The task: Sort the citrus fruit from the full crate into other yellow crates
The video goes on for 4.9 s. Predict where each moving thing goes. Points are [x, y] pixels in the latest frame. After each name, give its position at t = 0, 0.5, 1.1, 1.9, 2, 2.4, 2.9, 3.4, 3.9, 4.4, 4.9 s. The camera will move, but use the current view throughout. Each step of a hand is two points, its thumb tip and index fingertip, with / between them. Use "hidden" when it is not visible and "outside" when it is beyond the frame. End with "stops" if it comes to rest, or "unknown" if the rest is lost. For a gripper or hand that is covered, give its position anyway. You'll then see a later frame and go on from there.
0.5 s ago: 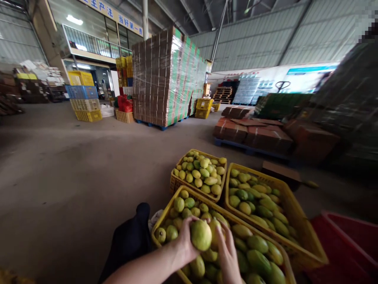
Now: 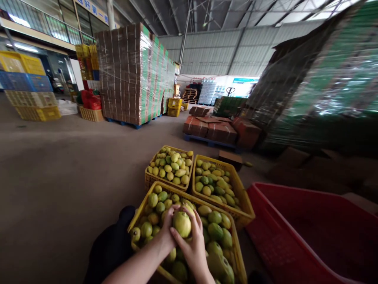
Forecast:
large yellow-green citrus fruit: [181, 224] [190, 225] [198, 213] [191, 218] [195, 220] [196, 220] [199, 221] [196, 220] [197, 222] [198, 219] [206, 228]
ridged yellow citrus fruit: [175, 213] [167, 209] [179, 213] [174, 206] [175, 207] [161, 206] [177, 209] [158, 204] [170, 207] [171, 203] [172, 210]
left hand: [180, 204]/[183, 203] [164, 197]/[164, 196] [178, 198]/[181, 198] [171, 194]/[175, 192] [172, 194]/[176, 193] [162, 193]/[165, 193] [174, 195]/[178, 197] [156, 192]/[161, 194] [167, 197]/[172, 194] [169, 196]/[178, 193] [172, 197]/[184, 197]
right hand: [173, 226]/[180, 211] [178, 227]/[190, 213] [192, 212]/[199, 212] [196, 209]/[190, 214] [198, 208]/[192, 214] [198, 208]/[194, 206] [199, 210]/[199, 207] [195, 210]/[196, 208] [201, 208]/[194, 213] [204, 208]/[194, 206] [209, 210]/[196, 214]

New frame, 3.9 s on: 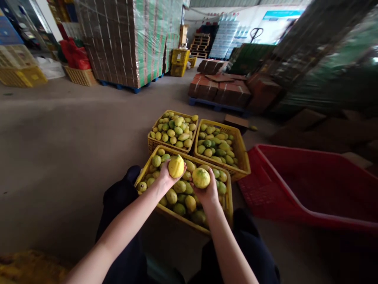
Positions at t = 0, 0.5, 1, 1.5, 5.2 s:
large yellow-green citrus fruit: [201, 177] [203, 175] [211, 182] [206, 176] hidden
left hand: [172, 159]/[178, 156] [175, 158]/[184, 155] [178, 158]/[190, 158] [178, 157]/[189, 157] [150, 135]/[153, 135]
right hand: [206, 167]/[199, 170] [209, 166]/[199, 165] [215, 168]/[201, 171] [212, 167]/[203, 166] unknown

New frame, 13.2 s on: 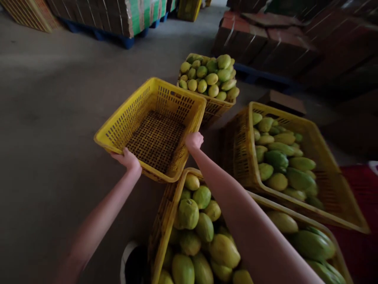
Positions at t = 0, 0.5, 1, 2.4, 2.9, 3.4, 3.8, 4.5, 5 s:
empty yellow crate: [155, 130] [154, 111] [178, 122] [187, 126] [196, 117] [206, 122] [220, 135] [221, 141] [221, 141]
left hand: [122, 147]/[111, 141] [123, 125]/[116, 123] [148, 136]/[139, 132] [161, 143]/[145, 136] [179, 133]/[166, 127] [163, 152]/[158, 142] [89, 203]/[106, 187] outside outside/[234, 264]
right hand: [191, 134]/[189, 134] [185, 112]/[185, 111] [212, 130]/[212, 128] [221, 130]/[220, 128] [233, 117]/[233, 116] [216, 153]/[220, 158] [228, 170]/[229, 177] outside outside

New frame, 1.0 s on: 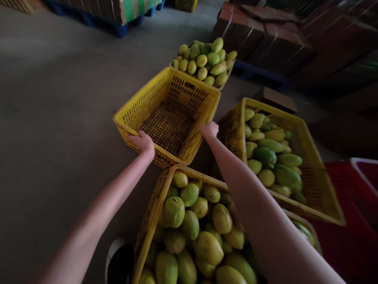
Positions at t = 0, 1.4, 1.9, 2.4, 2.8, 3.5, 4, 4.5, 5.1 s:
empty yellow crate: [168, 118] [177, 122] [187, 114] [195, 118] [208, 131] [208, 137] stops
round yellow citrus fruit: hidden hidden hidden hidden hidden hidden [208, 261] hidden outside
left hand: [137, 132]/[128, 128] [150, 140]/[133, 132] [169, 129]/[156, 123] [150, 148]/[146, 138] [61, 205]/[85, 186] outside [213, 283]/[217, 262] unknown
right hand: [203, 126]/[204, 125] [212, 127]/[211, 125] [224, 114]/[224, 113] [205, 150]/[209, 155] [216, 168]/[217, 174] outside outside outside outside

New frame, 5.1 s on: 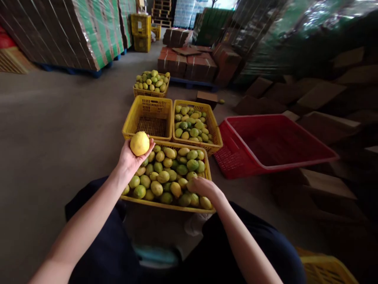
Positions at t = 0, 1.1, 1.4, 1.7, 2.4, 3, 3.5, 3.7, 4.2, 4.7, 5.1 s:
round yellow citrus fruit: [139, 144] [151, 151] [166, 155] [173, 166] [166, 156] [166, 167] [181, 157] [180, 157] [181, 159] [175, 162] [182, 156]
small yellow citrus fruit: [193, 184] [182, 161] [194, 160] [193, 171] [185, 156] [170, 151] [162, 155] [162, 155] [162, 154] [162, 152] [158, 151]
left hand: [133, 139]/[141, 132] [147, 145]/[152, 141] [165, 143]/[166, 144] [175, 149]/[174, 157] [160, 148]/[166, 141] [164, 140]/[169, 141] [162, 136]/[164, 145] [163, 138]/[162, 147] [160, 136]/[165, 142] [157, 143]/[163, 148] [157, 140]/[159, 138]
right hand: [191, 185]/[191, 182] [184, 148]/[179, 153] [197, 145]/[191, 152] [192, 156]/[187, 162] [185, 150]/[184, 147] [158, 171]/[166, 156] [170, 162]/[179, 145] [170, 164]/[177, 147] [171, 162]/[179, 149] [178, 150]/[170, 159] [189, 149]/[183, 150]

